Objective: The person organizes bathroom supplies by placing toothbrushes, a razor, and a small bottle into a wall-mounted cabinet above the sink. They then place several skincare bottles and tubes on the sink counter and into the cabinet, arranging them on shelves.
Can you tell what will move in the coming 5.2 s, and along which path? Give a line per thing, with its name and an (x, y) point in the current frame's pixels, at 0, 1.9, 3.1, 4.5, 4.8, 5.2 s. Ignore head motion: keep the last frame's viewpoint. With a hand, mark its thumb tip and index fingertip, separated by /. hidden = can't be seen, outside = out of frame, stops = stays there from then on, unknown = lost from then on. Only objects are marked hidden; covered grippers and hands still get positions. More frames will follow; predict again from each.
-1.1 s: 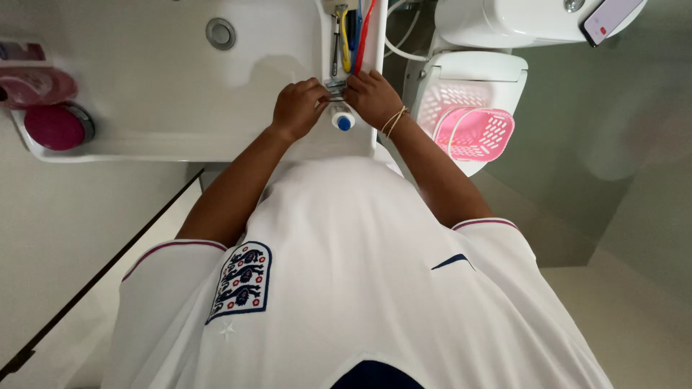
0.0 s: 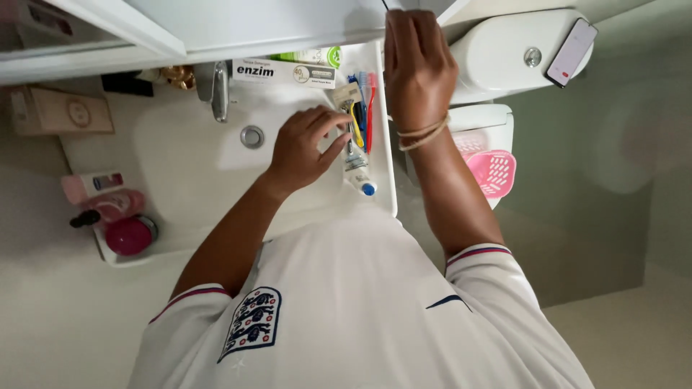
thin dark metal grooming tool: (385, 5) hidden hidden hidden outside outside
thin dark metal stick: (356, 165) hidden (356, 166) outside outside outside
left hand: (348, 133)/(350, 124) (405, 33)/(411, 12) (337, 161)/(339, 158) (381, 14)/outside (379, 17)/outside (402, 4)/outside
right hand: (397, 15)/(390, 24) (397, 110)/(398, 110) (361, 161)/(365, 163) (407, 4)/(405, 1) (410, 22)/(409, 13) (406, 46)/(411, 26)

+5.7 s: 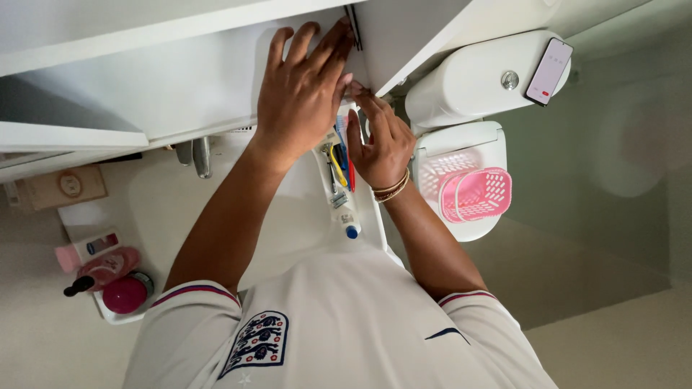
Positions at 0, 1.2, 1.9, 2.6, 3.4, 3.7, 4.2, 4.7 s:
gray razor cartridge: (339, 202) (339, 202) (339, 202) (338, 204) (343, 201) (344, 195) (333, 186) (337, 150)
left hand: (350, 73)/(348, 39) (344, 148)/(351, 127) (317, 193)/(319, 187) (322, 210)/(324, 200) (323, 207)/(326, 198) (337, 197)/(338, 187) (325, 179)/(327, 172) (341, 153)/(332, 129)
right hand: (358, 110)/(355, 97) (373, 155)/(370, 146) (370, 185)/(369, 177) (345, 203)/(343, 197) (353, 201)/(354, 196) (346, 192)/(349, 188) (340, 192)/(347, 183) (344, 160)/(359, 153)

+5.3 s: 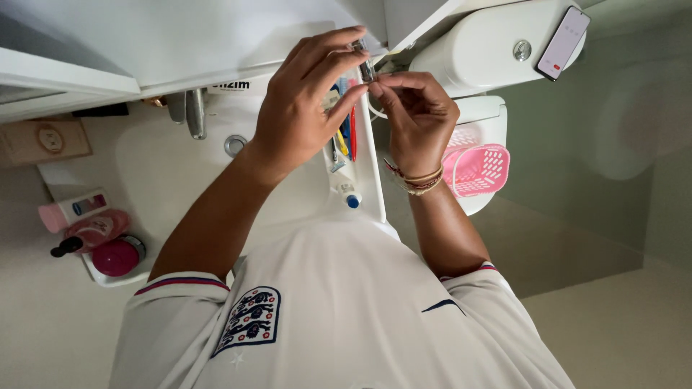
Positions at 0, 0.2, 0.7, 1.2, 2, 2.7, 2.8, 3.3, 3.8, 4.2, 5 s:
gray razor cartridge: (364, 63) (363, 50) outside outside outside outside outside outside hidden hidden hidden
blue razor cartridge in clear cover: (337, 165) (337, 165) (337, 165) (337, 165) (337, 165) (337, 165) (337, 165) (337, 165) (337, 165) (340, 165) (347, 134)
left hand: (367, 81)/(365, 56) (371, 78)/(366, 45) (367, 12)/outside outside outside outside outside outside/(348, 0) (361, 29)/(354, 13) (329, 121)/(333, 114) (342, 141)/(345, 126)
right hand: (374, 87)/(384, 82) (371, 76)/(384, 72) (378, 69)/(376, 70) (373, 73)/(370, 75) (370, 73)/(368, 76) (372, 73)/(370, 77) (372, 74)/(370, 77) (372, 75)/(370, 77) (365, 110)/(367, 110) (346, 167)/(344, 157) (348, 140)/(355, 131)

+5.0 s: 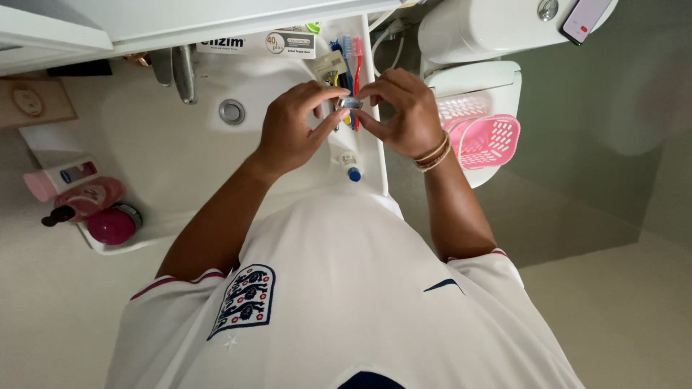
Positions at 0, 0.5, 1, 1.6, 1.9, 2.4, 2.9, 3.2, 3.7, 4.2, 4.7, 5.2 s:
blue razor cartridge in clear cover: (350, 103) (343, 74) (340, 55) outside outside outside outside outside outside outside hidden hidden
left hand: (344, 111)/(348, 93) (334, 83)/(340, 66) (333, 70)/(334, 52) (356, 27)/outside (363, 6)/outside outside outside outside outside outside outside (319, 85)/(317, 65)
right hand: (351, 109)/(358, 99) (352, 89)/(362, 69) (368, 69)/(377, 56) (372, 38)/(382, 27) (375, 17)/(386, 8) (379, 4)/outside (379, 15)/(376, 15) (381, 19)/(375, 22) (376, 27)/(372, 27) (380, 32)/(377, 32) (393, 43)/(388, 46) (345, 96)/(350, 90)

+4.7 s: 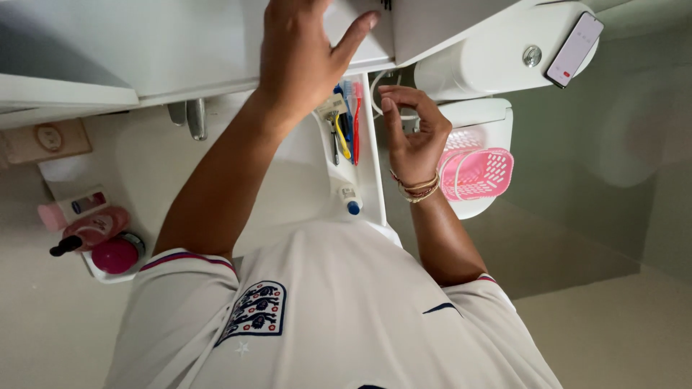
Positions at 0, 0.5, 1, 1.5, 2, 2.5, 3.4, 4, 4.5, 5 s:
yellow-handled tool with cardboard tag: (337, 125) (337, 121) (335, 114) (340, 110) (339, 121) (328, 120) (330, 148) hidden hidden (317, 109)
red toothbrush: (357, 123) (357, 123) (357, 123) (357, 123) (357, 123) (357, 123) (355, 118) (360, 111) (359, 106) (352, 113)
left hand: (374, 12)/outside (321, 130)/(319, 114) (315, 159)/(316, 144) (320, 160)/(322, 144) (338, 139)/(331, 129) (324, 133)/(319, 127) (320, 151)/(318, 146) unknown
right hand: (388, 98)/(383, 100) (345, 133)/(350, 128) (336, 131)/(347, 132) (344, 131)/(351, 130) (340, 137)/(342, 136) (326, 139)/(335, 137) (352, 139)/(357, 139) (338, 133)/(347, 132) (346, 129)/(354, 127) (347, 134)/(355, 130)

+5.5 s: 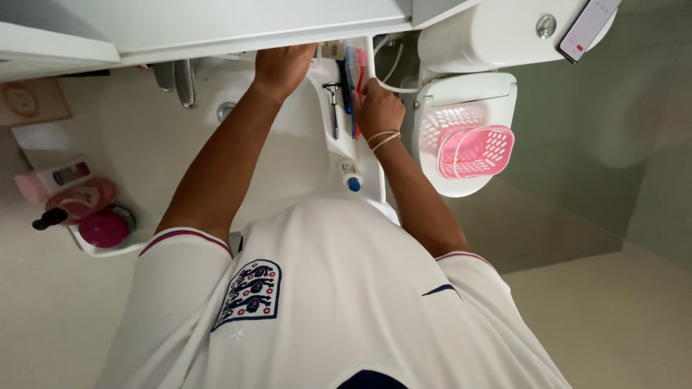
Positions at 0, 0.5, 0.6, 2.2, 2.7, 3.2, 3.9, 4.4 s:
left hand: (303, 39)/(306, 52) (309, 56)/(310, 57) (315, 69)/(315, 62) unknown
right hand: (353, 97)/(366, 97) (351, 79)/(364, 87) (356, 78)/(363, 85) (340, 89)/(335, 88) (336, 90)/(334, 90) (333, 90)/(332, 90) (360, 65)/(366, 68) (345, 81)/(356, 83)

